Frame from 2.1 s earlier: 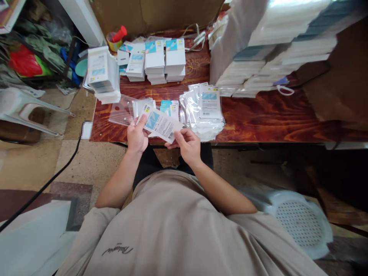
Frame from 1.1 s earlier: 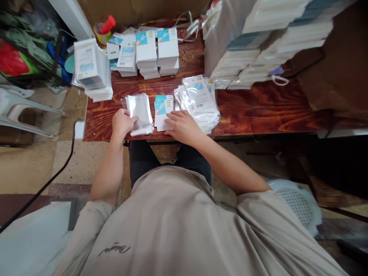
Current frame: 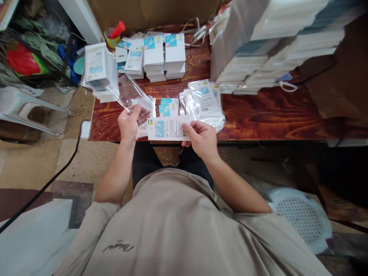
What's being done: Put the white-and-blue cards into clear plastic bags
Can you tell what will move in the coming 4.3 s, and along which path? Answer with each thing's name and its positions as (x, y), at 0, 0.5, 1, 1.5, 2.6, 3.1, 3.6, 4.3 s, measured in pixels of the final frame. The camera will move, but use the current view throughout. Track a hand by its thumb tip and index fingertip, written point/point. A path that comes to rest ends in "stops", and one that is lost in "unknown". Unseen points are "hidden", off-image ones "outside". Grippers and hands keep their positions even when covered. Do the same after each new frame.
white-and-blue card: (169, 128) (159, 129) (188, 96) (211, 100) (211, 100) (211, 100) hidden hidden
clear plastic bag: (132, 98) (128, 112) (188, 96) (211, 100) (211, 100) (211, 100) hidden hidden
white-and-blue card: (169, 110) (169, 110) (169, 110) (169, 110) (167, 121) (150, 124) (191, 98) (215, 101)
clear plastic bag: hidden hidden (146, 109) (143, 113) (133, 107) (136, 119) (191, 98) (215, 101)
left hand: (140, 102)/(138, 106) (146, 119)/(144, 120) (155, 122)/(151, 123) (140, 119)/(134, 117) (144, 112)/(141, 116) (150, 124)/(148, 122) (159, 123)/(152, 122) (130, 113)/(132, 117)
right hand: (185, 121)/(187, 130) (170, 141)/(167, 143) (199, 111)/(199, 112) (181, 119)/(177, 117) (180, 124)/(175, 126) (166, 138)/(163, 140) (199, 109)/(201, 100) (171, 128)/(170, 128)

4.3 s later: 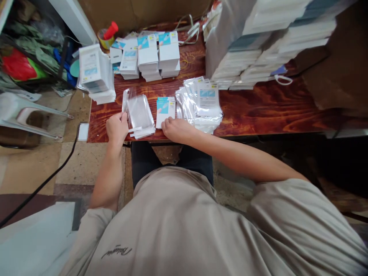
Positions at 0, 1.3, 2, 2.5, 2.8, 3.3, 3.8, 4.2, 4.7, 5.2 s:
white-and-blue card: (166, 112) (160, 130) (140, 123) (201, 98) stops
clear plastic bag: (132, 110) (122, 117) (139, 123) (201, 98) stops
white-and-blue card: hidden (167, 115) (167, 115) (167, 115) (166, 118) (171, 102) (161, 114) (156, 119) (148, 124) (176, 95)
clear plastic bag: hidden hidden hidden (140, 112) (130, 109) (116, 95) (126, 98) (118, 108) (119, 120) (176, 94)
left hand: (127, 114)/(129, 118) (138, 126)/(137, 129) (149, 134)/(148, 134) (142, 121)/(131, 117) (133, 118)/(131, 120) (127, 104)/(128, 110) (141, 108)/(142, 112) (141, 114)/(141, 115) (145, 124)/(143, 120) (150, 121)/(145, 123)
right hand: (167, 127)/(167, 127) (174, 132)/(172, 133) (154, 140)/(160, 134) (201, 104)/(210, 92) (167, 132)/(167, 129) (181, 108)/(178, 108) (178, 115)/(179, 120) (174, 126)/(175, 132) (165, 128)/(169, 134) (192, 109)/(192, 102)

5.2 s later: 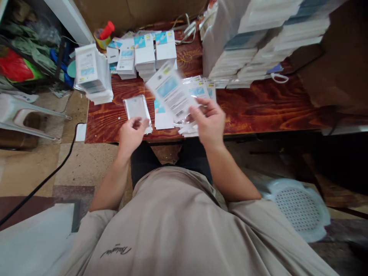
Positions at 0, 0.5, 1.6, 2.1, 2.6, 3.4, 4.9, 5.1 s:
white-and-blue card: (173, 94) (198, 92) (198, 92) (198, 92) (198, 92) hidden hidden hidden
clear plastic bag: (173, 94) (198, 92) (198, 92) (198, 92) (198, 92) hidden hidden hidden
white-and-blue card: (163, 117) (163, 117) (165, 112) (154, 131) (141, 125) (191, 81) (193, 89) (193, 89)
clear plastic bag: (137, 109) (134, 113) (114, 100) (117, 107) (110, 120) (191, 81) (193, 89) (193, 89)
white-and-blue card: hidden hidden hidden (160, 110) (160, 110) (160, 110) (165, 119) (184, 106)
clear plastic bag: hidden hidden hidden hidden hidden (136, 108) (128, 101) (126, 104)
left hand: (148, 120)/(143, 122) (133, 116)/(128, 117) (128, 111)/(123, 110) (129, 108)/(128, 114) (128, 115)/(127, 117) (140, 114)/(141, 120) (135, 109)/(132, 114) (133, 107)/(132, 112)
right hand: (189, 108)/(190, 101) (162, 129)/(164, 122) (170, 116)/(170, 119) (164, 121)/(170, 126) (151, 131)/(154, 134) (199, 88)/(202, 85) (174, 132)/(171, 132) (195, 116)/(192, 117)

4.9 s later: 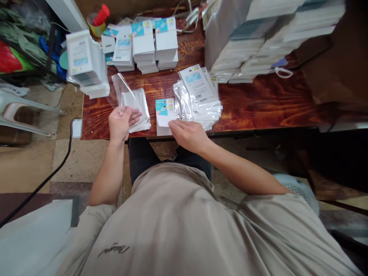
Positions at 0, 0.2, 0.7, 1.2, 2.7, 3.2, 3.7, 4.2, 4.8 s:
white-and-blue card: (166, 114) (186, 101) (159, 129) (150, 134) (201, 84) stops
clear plastic bag: (125, 95) (123, 98) (118, 110) (105, 120) (201, 84) stops
white-and-blue card: hidden (167, 111) (167, 111) (167, 111) (166, 115) (205, 90) (167, 131) (162, 136) (156, 127)
clear plastic bag: hidden hidden hidden (136, 104) (124, 89) (116, 81) (129, 119) (133, 120) (120, 120)
left hand: (133, 104)/(130, 109) (131, 101)/(130, 107) (135, 117)/(136, 120) (123, 127)/(128, 125) (124, 108)/(124, 114) (125, 100)/(121, 104) (143, 123)/(142, 122) (137, 113)/(141, 118) (143, 121)/(145, 121)
right hand: (174, 128)/(171, 128) (197, 111)/(194, 113) (175, 132)/(174, 137) (169, 137)/(169, 143) (167, 135)/(166, 135) (224, 100)/(217, 105) (183, 128)/(183, 134) (177, 130)/(180, 136) (172, 130)/(174, 137)

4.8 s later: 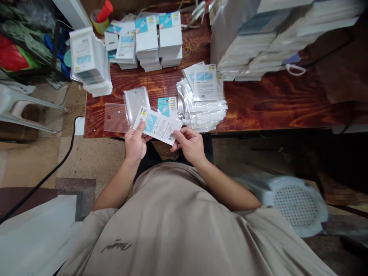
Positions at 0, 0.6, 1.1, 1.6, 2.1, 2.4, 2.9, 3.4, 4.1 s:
white-and-blue card: (158, 126) (144, 127) (208, 82) (208, 82) (208, 82) (208, 82) (208, 82) (208, 82) hidden
clear plastic bag: (122, 119) (144, 127) (208, 82) (208, 82) (208, 82) (208, 82) (208, 82) (208, 82) hidden
white-and-blue card: (167, 109) (167, 109) (167, 109) (169, 109) (166, 127) (156, 127) (143, 137) (134, 132) (208, 83)
clear plastic bag: (137, 103) (137, 103) (137, 105) (125, 96) (129, 99) (117, 111) (108, 116) (135, 132) (208, 83)
left hand: (145, 119)/(147, 119) (162, 137)/(161, 135) (139, 113)/(127, 107) (127, 100)/(124, 101) (138, 103)/(134, 108) (138, 118)/(135, 120) (128, 135)/(131, 131) (139, 141)/(144, 141) (136, 113)/(128, 111)
right hand: (174, 129)/(177, 136) (159, 141)/(167, 128) (198, 102)/(202, 92) (177, 122)/(172, 122) (181, 124)/(181, 131) (171, 131)/(168, 136) (156, 147)/(164, 151) (147, 150)/(159, 142) (172, 125)/(174, 114)

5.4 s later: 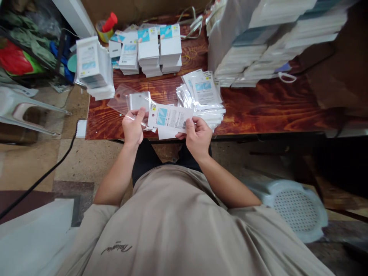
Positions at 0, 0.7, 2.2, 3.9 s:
white-and-blue card: (170, 118) (156, 114) (193, 83) (193, 83)
clear plastic bag: (130, 103) (156, 114) (193, 83) (193, 83)
white-and-blue card: (168, 132) (168, 132) (168, 125) (210, 78)
clear plastic bag: hidden hidden (133, 102) (210, 78)
left hand: (145, 104)/(140, 112) (160, 126)/(160, 130) (146, 105)/(140, 110) unknown
right hand: (186, 118)/(185, 122) (173, 127)/(176, 124) (183, 122)/(185, 129) (211, 98)/(222, 89)

